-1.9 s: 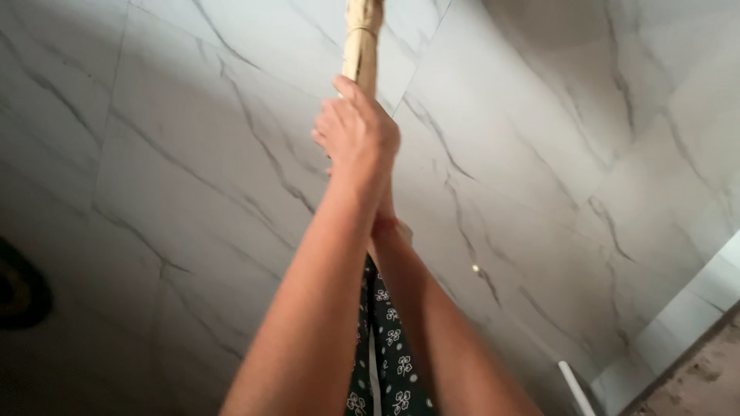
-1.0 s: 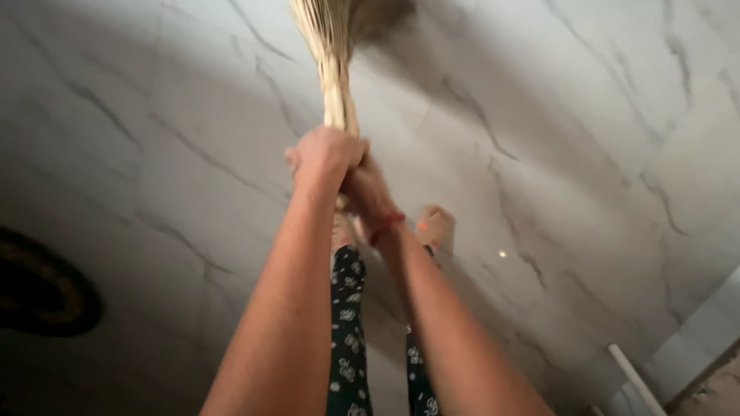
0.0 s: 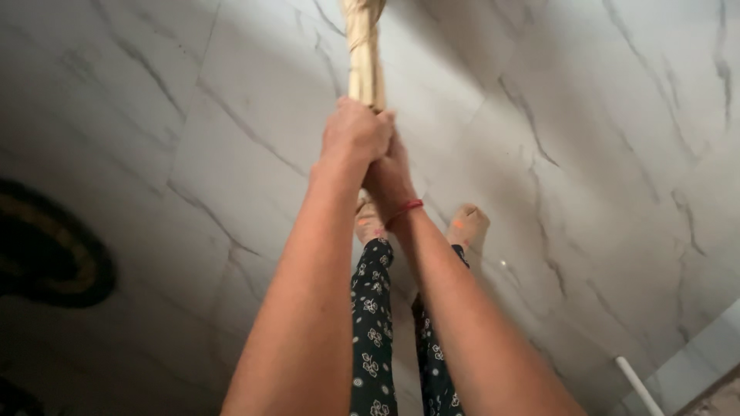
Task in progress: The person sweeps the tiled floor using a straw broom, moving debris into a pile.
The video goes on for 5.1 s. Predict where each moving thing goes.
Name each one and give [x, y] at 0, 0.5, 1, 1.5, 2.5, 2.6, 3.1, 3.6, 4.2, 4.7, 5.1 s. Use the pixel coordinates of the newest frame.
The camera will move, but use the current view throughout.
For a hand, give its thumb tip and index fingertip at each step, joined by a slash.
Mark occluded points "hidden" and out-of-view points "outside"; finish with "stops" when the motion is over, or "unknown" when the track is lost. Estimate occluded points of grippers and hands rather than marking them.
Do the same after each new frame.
straw broom: [362, 23] [410, 126] [302, 44] [430, 92] [598, 122] [570, 106] [675, 10] [637, 60] outside [697, 29] outside
left hand: [389, 117]/[357, 117] [376, 199]/[368, 195] [341, 145]/[306, 146] [420, 168]/[392, 166] [577, 178]/[531, 186] [557, 172]/[513, 186] [661, 113]/[582, 136] [615, 145]/[563, 149] [698, 90]/[644, 97] [680, 113]/[623, 124] outside/[704, 86]
right hand: [362, 126]/[355, 114] [342, 199]/[343, 187] [334, 151]/[326, 141] [422, 167]/[389, 161] [564, 183]/[531, 167] [538, 178]/[496, 170] [618, 137]/[651, 103] [575, 141]/[573, 134] [634, 91]/[641, 84] [678, 99]/[630, 109] outside

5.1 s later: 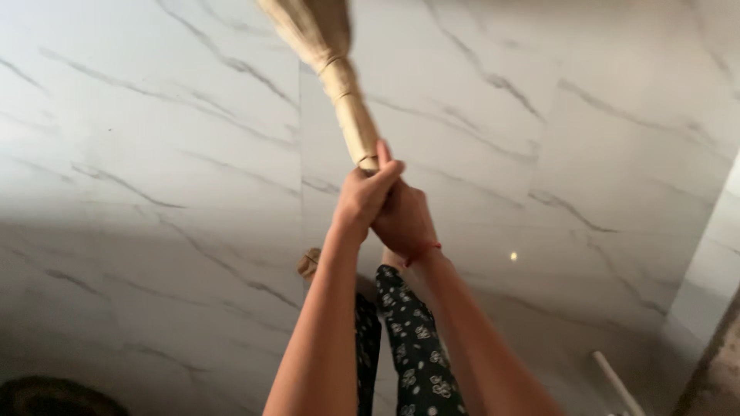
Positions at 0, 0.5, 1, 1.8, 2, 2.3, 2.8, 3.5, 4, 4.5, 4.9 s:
straw broom: [331, 60] [510, 87] [295, 31] [367, 23] outside outside outside outside outside outside outside
left hand: [400, 164]/[391, 169] [499, 162]/[480, 157] [375, 117]/[362, 140] [414, 115]/[395, 131] [399, 79]/[383, 103] [491, 46]/[466, 62] [481, 67]/[462, 83] [563, 36]/[516, 35] [563, 46]/[533, 66] [704, 29]/[650, 32] [627, 53]/[597, 69]
right hand: [361, 197]/[382, 144] [456, 154]/[459, 151] [334, 150]/[358, 102] [377, 140]/[382, 136] [370, 123]/[382, 82] [429, 92]/[458, 53] [428, 113]/[447, 101] [470, 68]/[493, 57] [506, 93]/[515, 80] [612, 53]/[626, 49] [553, 93]/[556, 91]

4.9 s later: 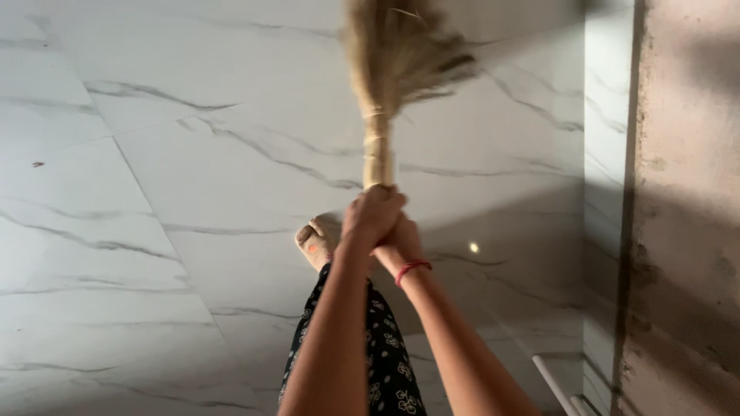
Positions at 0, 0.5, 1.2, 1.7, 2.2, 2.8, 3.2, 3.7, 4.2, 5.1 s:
straw broom: [378, 109] [233, 41] [380, 60] outside [382, 23] outside [248, 0] outside [176, 22] [216, 8]
left hand: [401, 194]/[394, 197] [334, 143]/[329, 153] [411, 152]/[403, 150] [416, 79]/[405, 91] [419, 125]/[397, 128] [336, 86]/[328, 101] [320, 86]/[318, 94] [256, 56]/[268, 86] [260, 87]/[256, 109] [283, 96]/[280, 112]
right hand: [369, 221]/[379, 208] [305, 184]/[315, 177] [374, 183]/[382, 168] [384, 129]/[384, 109] [373, 145]/[385, 136] [292, 131]/[308, 91] [308, 135]/[307, 117] [239, 103]/[242, 95] [234, 133]/[242, 138] [266, 149]/[267, 130]

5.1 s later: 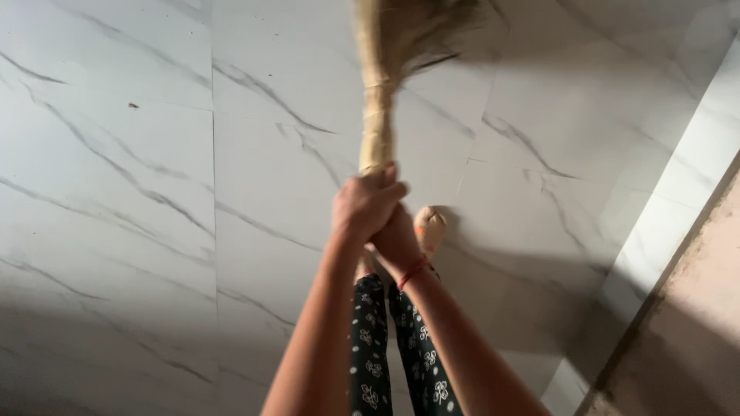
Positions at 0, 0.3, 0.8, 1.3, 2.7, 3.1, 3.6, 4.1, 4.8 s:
straw broom: [379, 83] [285, 86] [412, 47] [256, 88] [345, 118] [202, 96] [394, 74] [269, 61] [316, 154]
left hand: [404, 187]/[389, 188] [368, 177]/[358, 200] [453, 163]/[411, 168] [333, 190]/[324, 209] [346, 232]/[326, 214] [276, 187]/[276, 207] [385, 200]/[357, 188] [349, 156]/[341, 182] [306, 254]/[298, 232]
right hand: [359, 206]/[364, 187] [335, 215]/[355, 155] [401, 198]/[430, 158] [298, 223]/[320, 169] [299, 249]/[319, 223] [260, 223]/[272, 181] [333, 228]/[366, 196] [319, 190]/[334, 148] [279, 271]/[288, 249]

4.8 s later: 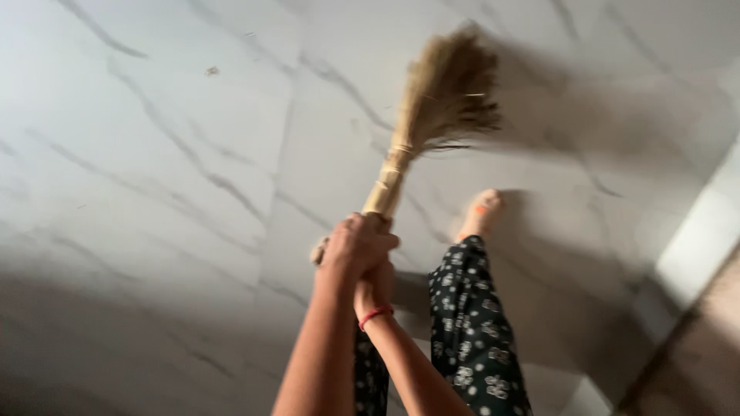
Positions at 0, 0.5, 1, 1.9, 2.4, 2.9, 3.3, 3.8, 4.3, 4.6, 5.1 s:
straw broom: [404, 147] [271, 91] [354, 170] [329, 174] [184, 128] [355, 117] [241, 75] [381, 102] [201, 123] [311, 169] [198, 195]
left hand: [397, 242]/[382, 221] [323, 219]/[300, 212] [355, 267]/[353, 257] [327, 264]/[318, 255] [262, 229]/[244, 235] [356, 210]/[343, 204] [329, 176]/[307, 189] [384, 196]/[353, 193] [260, 241]/[247, 237] [301, 268]/[294, 248] [244, 278]/[238, 279]
right hand: [347, 260]/[358, 238] [279, 245]/[299, 213] [316, 278]/[331, 251] [287, 283]/[302, 258] [244, 265]/[251, 246] [317, 234]/[335, 208] [296, 217]/[308, 184] [342, 229]/[355, 206] [230, 262]/[259, 217] [259, 283]/[285, 254] [248, 285]/[253, 257]

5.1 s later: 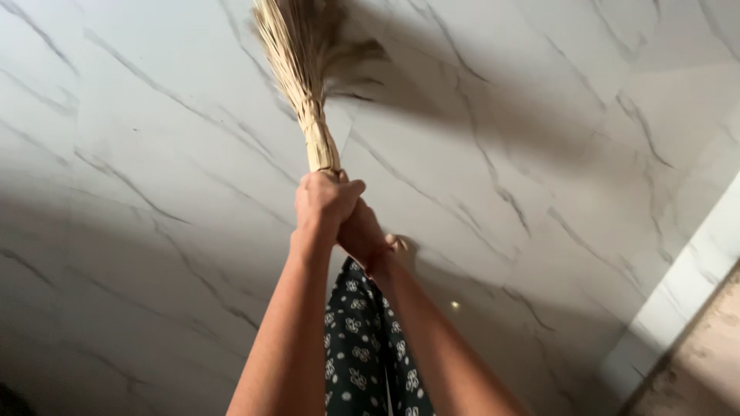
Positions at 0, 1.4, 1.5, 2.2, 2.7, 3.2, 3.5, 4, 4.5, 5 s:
straw broom: [309, 104] [436, 84] [415, 107] [482, 26] [442, 51] [631, 6] [548, 7] outside outside outside
left hand: [360, 189]/[346, 194] [418, 187]/[391, 173] [411, 192]/[397, 184] [498, 156]/[457, 148] [497, 141]/[470, 155] [609, 124]/[577, 110] [576, 101]/[547, 106] [621, 33]/[579, 40] [692, 64]/[651, 63] outside/[691, 4]
right hand: [331, 217]/[339, 187] [359, 205]/[379, 185] [358, 213]/[372, 194] [439, 180]/[463, 154] [458, 174]/[465, 144] [539, 136]/[546, 131] [504, 131]/[513, 119] [548, 75]/[552, 68] [614, 95]/[617, 84] [655, 51]/[658, 36]

